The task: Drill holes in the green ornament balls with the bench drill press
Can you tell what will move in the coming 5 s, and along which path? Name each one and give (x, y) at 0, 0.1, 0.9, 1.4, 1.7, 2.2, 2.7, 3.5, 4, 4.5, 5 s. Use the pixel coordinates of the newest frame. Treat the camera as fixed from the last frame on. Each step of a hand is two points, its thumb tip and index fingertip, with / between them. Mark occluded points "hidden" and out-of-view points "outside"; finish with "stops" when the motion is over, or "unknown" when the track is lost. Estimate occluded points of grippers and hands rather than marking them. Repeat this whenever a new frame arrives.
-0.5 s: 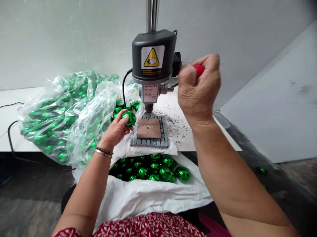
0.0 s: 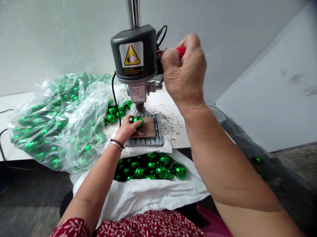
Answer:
drill press lever with red knob: (180, 53) (181, 53) (181, 65) (180, 89) (177, 100) (171, 113) (184, 53) (183, 55) (182, 56) (183, 56) (182, 65)
green ornament ball: (138, 122) (139, 122) (142, 125) (143, 125) (142, 125) (142, 125) (143, 139) hidden hidden hidden hidden
green ornament ball: hidden hidden hidden hidden hidden hidden hidden (113, 121) (136, 121) (139, 123) (143, 124)
left hand: (141, 121)/(136, 118) (142, 122)/(137, 118) (147, 128)/(143, 120) (147, 129)/(143, 120) (147, 129)/(144, 122) (147, 129)/(144, 122) (142, 144)/(144, 129) (116, 122)/(115, 121) (141, 122)/(139, 121) unknown
right hand: (166, 51)/(179, 54) (167, 51)/(179, 54) (166, 63)/(176, 67) (168, 83)/(172, 87) (167, 94)/(171, 97) (163, 107)/(167, 108) (169, 49)/(174, 58) (170, 54)/(175, 60) (167, 53)/(177, 58) (167, 52)/(178, 58) (166, 60)/(178, 65)

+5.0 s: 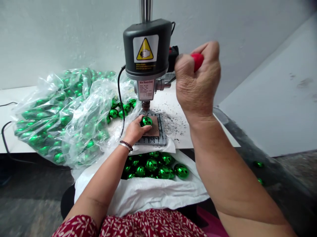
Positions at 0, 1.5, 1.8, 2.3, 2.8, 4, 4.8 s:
drill press lever with red knob: (197, 61) (180, 113) (195, 67) (197, 55) (196, 61) (195, 69) (194, 68)
green ornament ball: (146, 122) (147, 123) (146, 124) (148, 162) hidden hidden hidden
green ornament ball: hidden hidden hidden hidden hidden (138, 132) (139, 122)
left hand: (151, 126)/(146, 116) (150, 127)/(145, 117) (150, 128)/(146, 119) (118, 116)/(121, 112) (129, 118)/(125, 111) (138, 140)/(141, 125) (144, 120)/(143, 121)
right hand: (179, 55)/(192, 61) (172, 105)/(175, 106) (182, 63)/(184, 72) (182, 43)/(187, 60) (184, 51)/(186, 66) (182, 59)/(186, 68) (183, 59)/(186, 68)

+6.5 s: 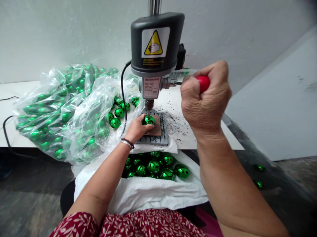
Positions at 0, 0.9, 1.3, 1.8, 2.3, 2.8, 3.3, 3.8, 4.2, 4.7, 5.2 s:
drill press lever with red knob: (202, 84) (187, 112) (210, 48) (209, 49) (207, 55) (207, 54) (209, 53) (205, 75) (202, 82) (194, 100) (207, 60)
green ornament ball: (149, 121) (148, 122) (150, 133) hidden hidden hidden hidden hidden hidden hidden hidden
green ornament ball: hidden hidden hidden hidden (127, 114) (143, 119) (147, 122) stops
left hand: (153, 126)/(150, 119) (153, 126)/(151, 120) (154, 140)/(152, 124) (120, 120)/(118, 124) (127, 112)/(126, 105) (148, 120)/(143, 115) (150, 126)/(147, 116) (151, 127)/(148, 116) (151, 127)/(148, 116) (152, 127)/(149, 117) (151, 126)/(148, 119)
right hand: (186, 78)/(194, 82) (179, 105)/(182, 105) (194, 41)/(202, 50) (194, 46)/(198, 53) (188, 50)/(199, 56) (187, 47)/(204, 54) (187, 48)/(206, 52) (190, 66)/(193, 74) (187, 76)/(193, 81) (184, 91)/(186, 94) (189, 56)/(194, 67)

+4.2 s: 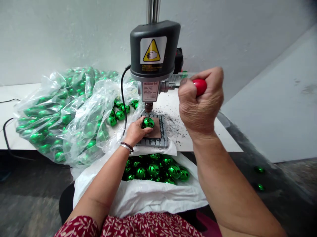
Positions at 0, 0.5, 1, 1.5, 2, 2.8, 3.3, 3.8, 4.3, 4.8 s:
drill press lever with red knob: (199, 87) (192, 104) (203, 66) (204, 57) (204, 60) (203, 61) (204, 61) (201, 79) (198, 91) (189, 108)
left hand: (151, 129)/(147, 118) (151, 129)/(148, 119) (151, 128)/(147, 121) (115, 117)/(119, 113) (119, 122)/(121, 114) (146, 121)/(146, 120) (149, 126)/(146, 119) stops
right hand: (184, 81)/(190, 86) (182, 95)/(184, 98) (186, 63)/(191, 73) (187, 54)/(193, 61) (184, 57)/(196, 62) (183, 54)/(199, 62) (183, 55)/(201, 61) (185, 74)/(192, 79) (186, 84)/(189, 89) (180, 104)/(182, 105)

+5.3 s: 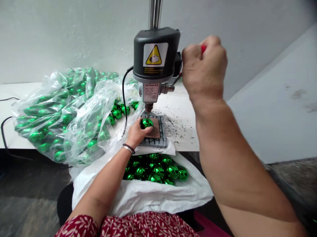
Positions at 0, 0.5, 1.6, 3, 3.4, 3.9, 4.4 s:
drill press lever with red knob: (203, 49) (200, 47) (203, 50) (202, 49) (202, 49) (200, 73) (196, 90)
green ornament ball: (146, 124) (142, 149) hidden hidden hidden hidden hidden
green ornament ball: hidden hidden (125, 119) (142, 122) (146, 123) stops
left hand: (151, 128)/(147, 122) (142, 159)/(143, 142) (128, 123)/(127, 113) (146, 124)/(143, 120) (150, 128)/(147, 118) stops
right hand: (190, 46)/(196, 56) (190, 42)/(192, 52) (190, 45)/(196, 54) (188, 43)/(199, 54) (188, 44)/(199, 53) (184, 70)/(193, 75) (185, 85)/(189, 89)

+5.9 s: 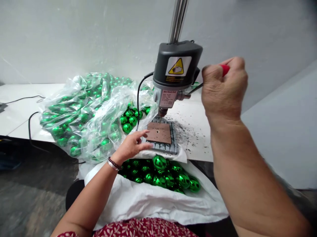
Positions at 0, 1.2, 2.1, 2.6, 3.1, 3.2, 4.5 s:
drill press lever with red knob: (224, 70) (222, 77) (224, 76) (222, 89) (215, 104) (215, 105) (220, 55)
green ornament ball: hidden (151, 130) (158, 129) stops
left hand: (150, 143)/(149, 131) (156, 131)/(152, 126) (162, 134)/(158, 124) (162, 134)/(157, 124) (162, 134)/(157, 125) (162, 134)/(157, 125) (160, 136)/(158, 127)
right hand: (211, 66)/(215, 72) (208, 68)/(212, 77) (208, 69)/(219, 75) (209, 82)/(214, 87) (206, 97)/(207, 101) (204, 99)/(206, 103) (210, 52)/(205, 64)

